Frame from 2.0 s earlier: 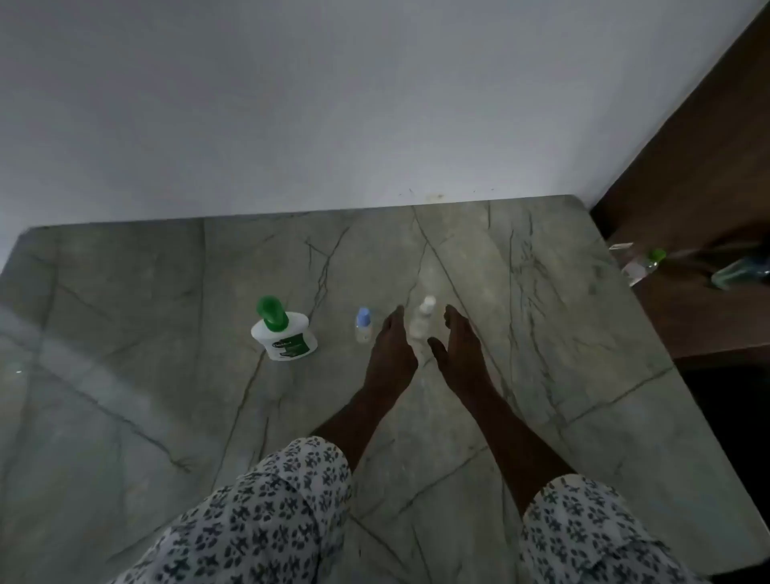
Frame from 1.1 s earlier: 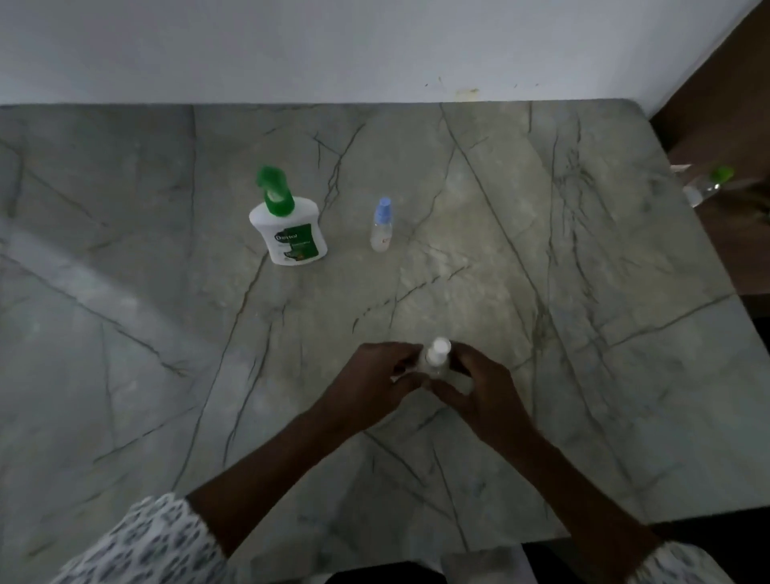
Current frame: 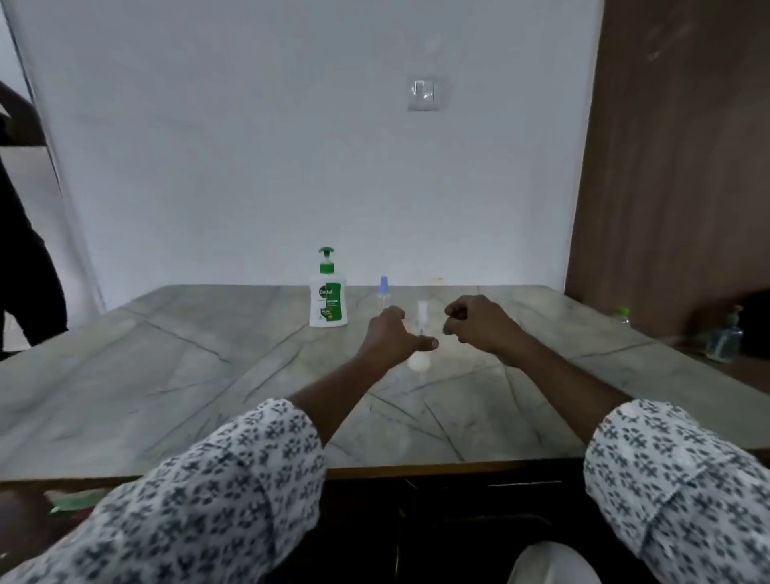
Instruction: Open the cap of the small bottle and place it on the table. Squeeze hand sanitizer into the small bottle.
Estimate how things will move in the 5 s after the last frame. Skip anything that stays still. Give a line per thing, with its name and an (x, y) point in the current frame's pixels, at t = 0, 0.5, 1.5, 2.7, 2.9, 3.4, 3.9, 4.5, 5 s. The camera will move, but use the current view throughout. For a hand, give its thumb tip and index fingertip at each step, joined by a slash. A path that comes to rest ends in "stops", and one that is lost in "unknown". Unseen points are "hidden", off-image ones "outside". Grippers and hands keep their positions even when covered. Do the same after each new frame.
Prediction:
white spray cap with tube: (423, 313) (424, 311) (425, 315) (414, 273) (409, 324) stops
left hand: (441, 340)/(406, 316) (435, 348)/(415, 340) (437, 348)/(420, 336) (441, 347)/(411, 316) (418, 358)/(399, 339) (360, 321)/(365, 320) (356, 315)/(358, 317) (350, 316)/(349, 316) (350, 314)/(348, 313)
right hand: (441, 328)/(446, 314) (413, 327)/(436, 327) (432, 319)/(421, 315) (416, 282)/(421, 271) (418, 335)/(416, 323) (419, 345)/(417, 331) (413, 345)/(414, 326) (424, 315)/(422, 314) (415, 332)/(416, 323)

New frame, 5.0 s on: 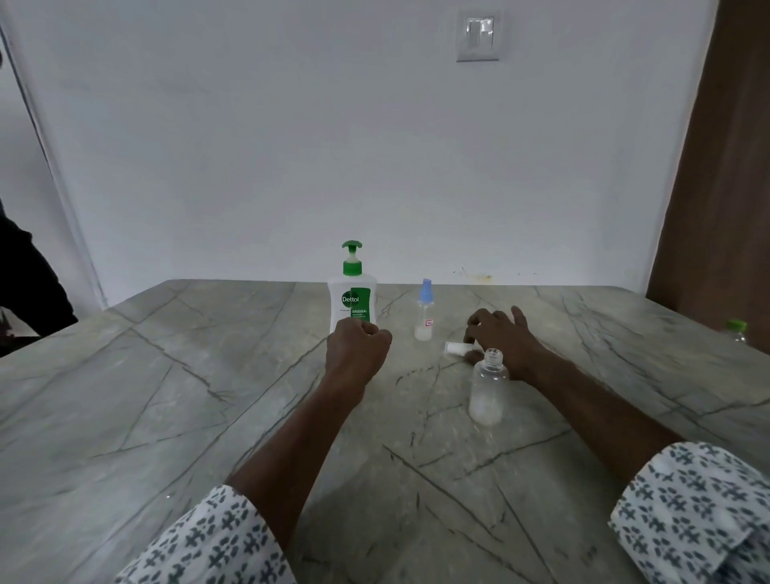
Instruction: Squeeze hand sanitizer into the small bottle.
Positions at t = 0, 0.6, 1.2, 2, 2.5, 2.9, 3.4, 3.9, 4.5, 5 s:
small clear plastic bottle: (488, 391) (488, 391) (488, 391) (488, 391) (488, 391) (485, 391) (469, 337) (426, 300) (422, 294) (422, 294)
white spray cap with tube: (458, 349) (432, 348) (432, 357) stops
white and green Dettol pump bottle: (353, 303) (353, 303) (353, 303) (353, 303) (352, 305) (354, 353) (362, 363) stops
left hand: (382, 334)/(380, 334) (376, 330)/(373, 330) (374, 332)/(368, 331) (358, 325)/(345, 329) (364, 310)/(349, 293) (371, 348)/(354, 322) (300, 220)/(314, 230) (362, 255)/(363, 264) (384, 287)/(381, 303) (370, 278)/(371, 290)
right hand: (468, 354)/(467, 341) (461, 326)/(460, 309) (445, 362)/(446, 344) (434, 362)/(436, 337) (482, 347)/(464, 322) (511, 388)/(486, 355) (449, 353)/(459, 320) (418, 323)/(422, 279) (439, 311)/(446, 279) (434, 320)/(443, 282)

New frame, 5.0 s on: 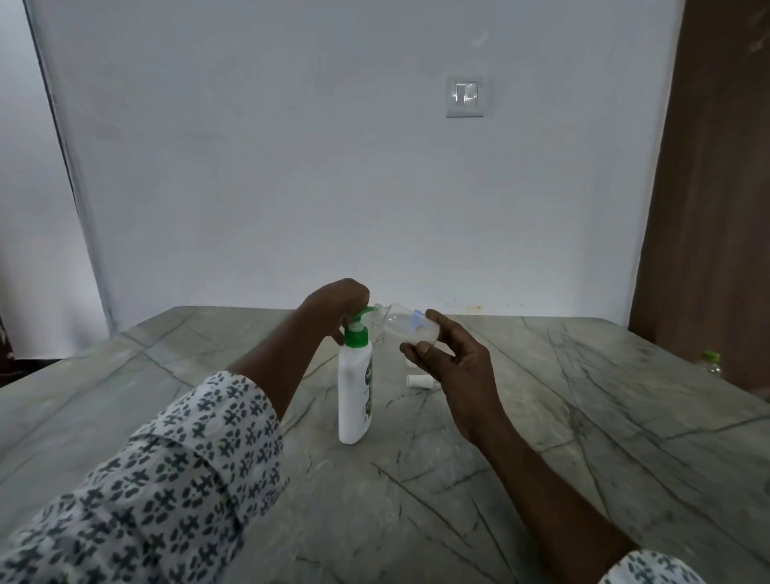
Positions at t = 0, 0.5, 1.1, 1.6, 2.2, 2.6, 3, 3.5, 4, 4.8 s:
left hand: (364, 309)/(364, 320) (363, 323)/(362, 333) (365, 309)/(357, 322) (369, 306)/(357, 322) (363, 322)/(361, 332) (374, 292)/(364, 303) (364, 323)/(362, 332) (386, 277)/(363, 298) (381, 307)/(363, 319) (373, 309)/(370, 323)
right hand: (419, 348)/(428, 314) (424, 351)/(429, 325) (422, 348)/(428, 321) (424, 351)/(429, 325) (428, 348)/(431, 323) (429, 343)/(434, 315) (431, 343)/(433, 319) (436, 333)/(428, 323) (434, 337)/(430, 326) (432, 341)/(431, 329)

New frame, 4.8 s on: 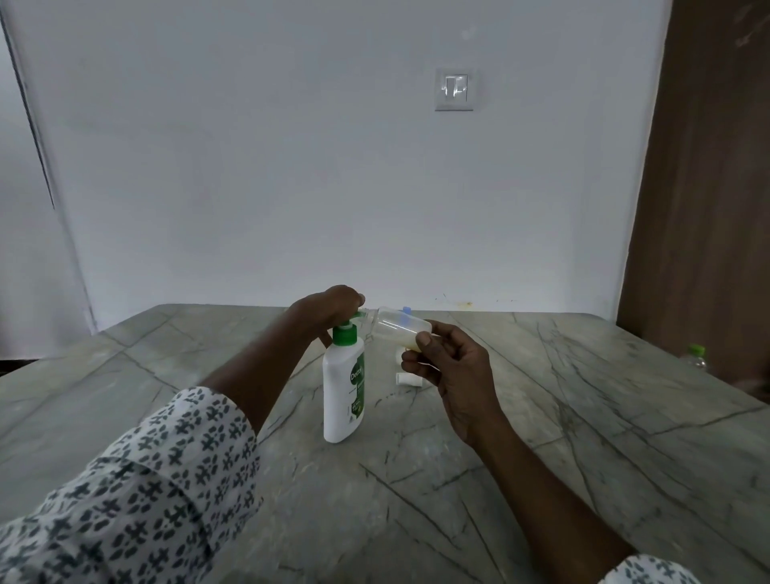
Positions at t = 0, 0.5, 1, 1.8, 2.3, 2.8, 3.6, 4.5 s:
left hand: (361, 305)/(357, 320) (371, 278)/(354, 298) (361, 308)/(357, 318) (363, 309)/(359, 317) (374, 281)/(356, 300) (366, 306)/(359, 321) (369, 296)/(356, 312) (364, 305)/(356, 320)

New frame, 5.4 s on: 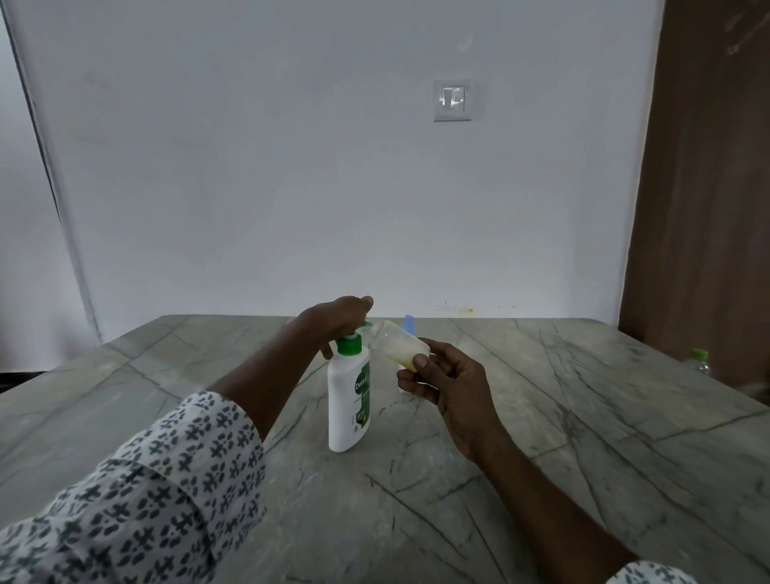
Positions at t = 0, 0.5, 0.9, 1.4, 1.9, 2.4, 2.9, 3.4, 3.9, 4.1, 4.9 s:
left hand: (368, 300)/(355, 320) (376, 287)/(356, 308) (369, 306)/(354, 321) (377, 287)/(357, 307) (376, 294)/(356, 315) (374, 290)/(356, 312) (377, 287)/(357, 310) (378, 289)/(356, 314) (379, 278)/(354, 305) stops

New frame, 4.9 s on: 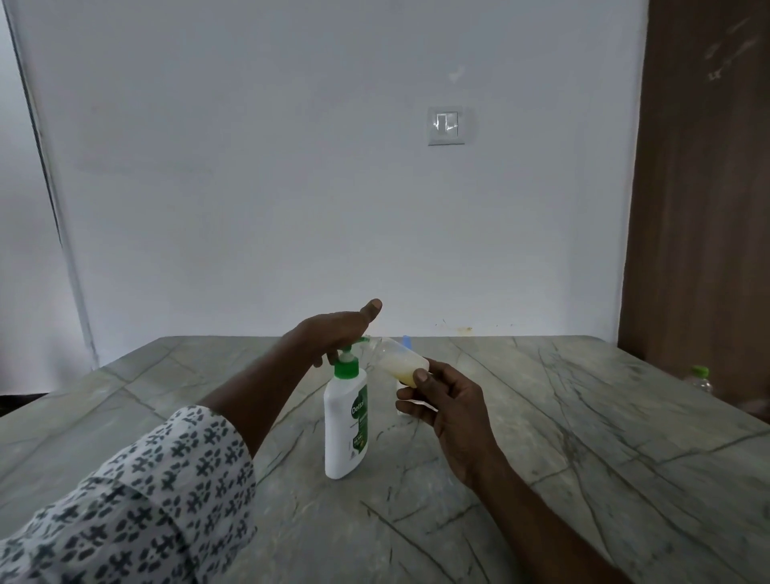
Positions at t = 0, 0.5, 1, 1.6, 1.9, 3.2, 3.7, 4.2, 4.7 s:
left hand: (378, 302)/(353, 327) (374, 325)/(355, 343) (377, 309)/(353, 331) (377, 317)/(355, 336) (378, 312)/(355, 331) (375, 320)/(353, 340) (376, 304)/(354, 326) (375, 318)/(356, 336) (376, 313)/(354, 334)

